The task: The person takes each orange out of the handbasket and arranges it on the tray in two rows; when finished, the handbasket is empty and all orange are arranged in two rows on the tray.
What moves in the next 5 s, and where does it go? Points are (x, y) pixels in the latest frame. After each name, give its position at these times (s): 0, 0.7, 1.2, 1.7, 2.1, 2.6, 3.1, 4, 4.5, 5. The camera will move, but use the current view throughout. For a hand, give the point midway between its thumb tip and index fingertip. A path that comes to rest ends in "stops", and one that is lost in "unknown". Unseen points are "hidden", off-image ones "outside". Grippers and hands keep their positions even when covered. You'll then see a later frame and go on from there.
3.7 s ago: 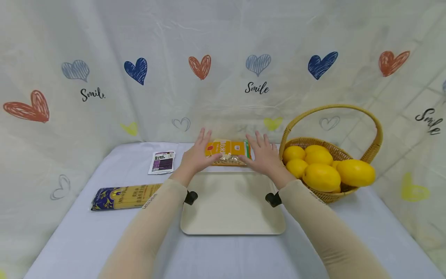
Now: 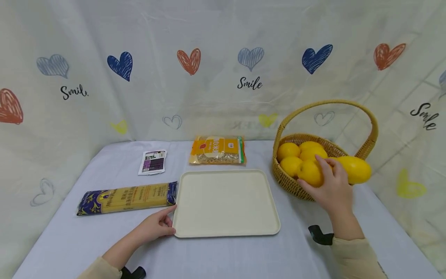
yellow-orange oval orange: (316, 173) (263, 168) (234, 169) (203, 175) (195, 176) (192, 174) stops
right hand: (315, 170) (268, 165) (237, 167) (205, 171) (199, 171) (198, 169) (194, 169) (197, 169) (201, 168) (245, 158)

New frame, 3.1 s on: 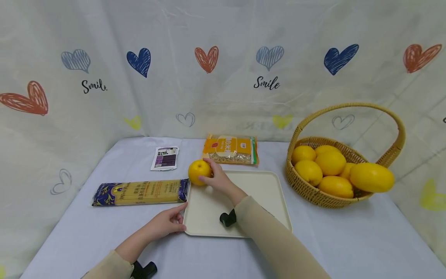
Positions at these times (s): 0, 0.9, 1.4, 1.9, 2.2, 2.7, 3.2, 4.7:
yellow-orange oval orange: (372, 177) (372, 177) (372, 177) (372, 177) (372, 177) (372, 177) (369, 175) (354, 170)
right hand: (206, 168) (209, 167) (213, 167) (259, 159) (296, 154) (351, 156) (376, 167) (361, 166)

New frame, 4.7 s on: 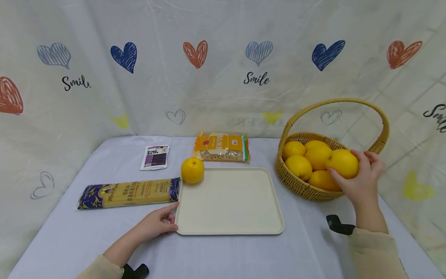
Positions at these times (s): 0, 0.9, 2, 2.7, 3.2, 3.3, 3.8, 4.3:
yellow-orange oval orange: (343, 164) (307, 162) (232, 166) (218, 170) (216, 169) stops
right hand: (349, 160) (314, 158) (237, 162) (225, 163) (221, 162) stops

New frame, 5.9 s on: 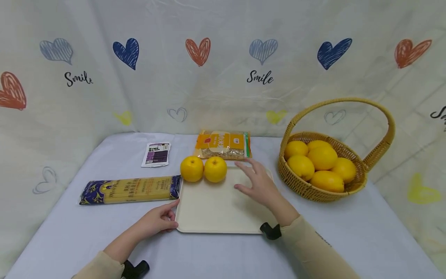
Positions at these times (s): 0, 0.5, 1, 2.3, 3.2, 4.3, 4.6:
yellow-orange oval orange: (323, 157) (323, 157) (323, 157) (323, 157) (322, 157) (322, 155) (302, 157)
right hand: (244, 173) (248, 163) (259, 159) (304, 159) (325, 152) (331, 151) (314, 158)

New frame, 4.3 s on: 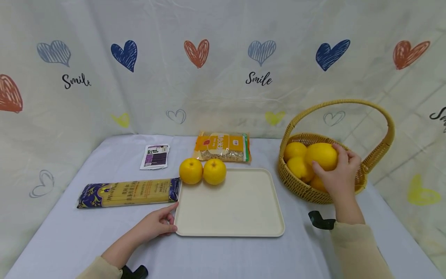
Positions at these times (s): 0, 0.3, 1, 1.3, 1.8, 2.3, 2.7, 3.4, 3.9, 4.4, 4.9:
yellow-orange oval orange: (322, 157) (302, 159) (271, 159) (263, 160) (248, 168) (241, 172) stops
right hand: (330, 152) (313, 160) (280, 158) (275, 161) (256, 168) (249, 172) (247, 173) (246, 170) stops

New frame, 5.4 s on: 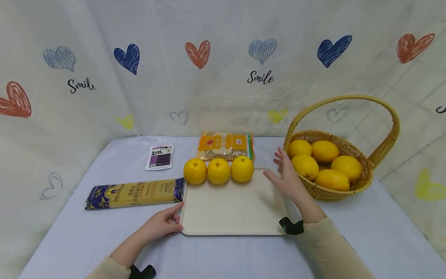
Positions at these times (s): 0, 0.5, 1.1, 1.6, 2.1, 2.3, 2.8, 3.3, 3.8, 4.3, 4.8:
yellow-orange oval orange: (305, 167) (305, 167) (304, 166) (303, 166) (308, 161) (307, 160) (294, 162) (284, 165) (277, 167) (276, 168) (274, 170)
right hand: (278, 159) (309, 157) (307, 161) (306, 161) (312, 156) (311, 156) (301, 160) (289, 165) (284, 167) (283, 167) (281, 170)

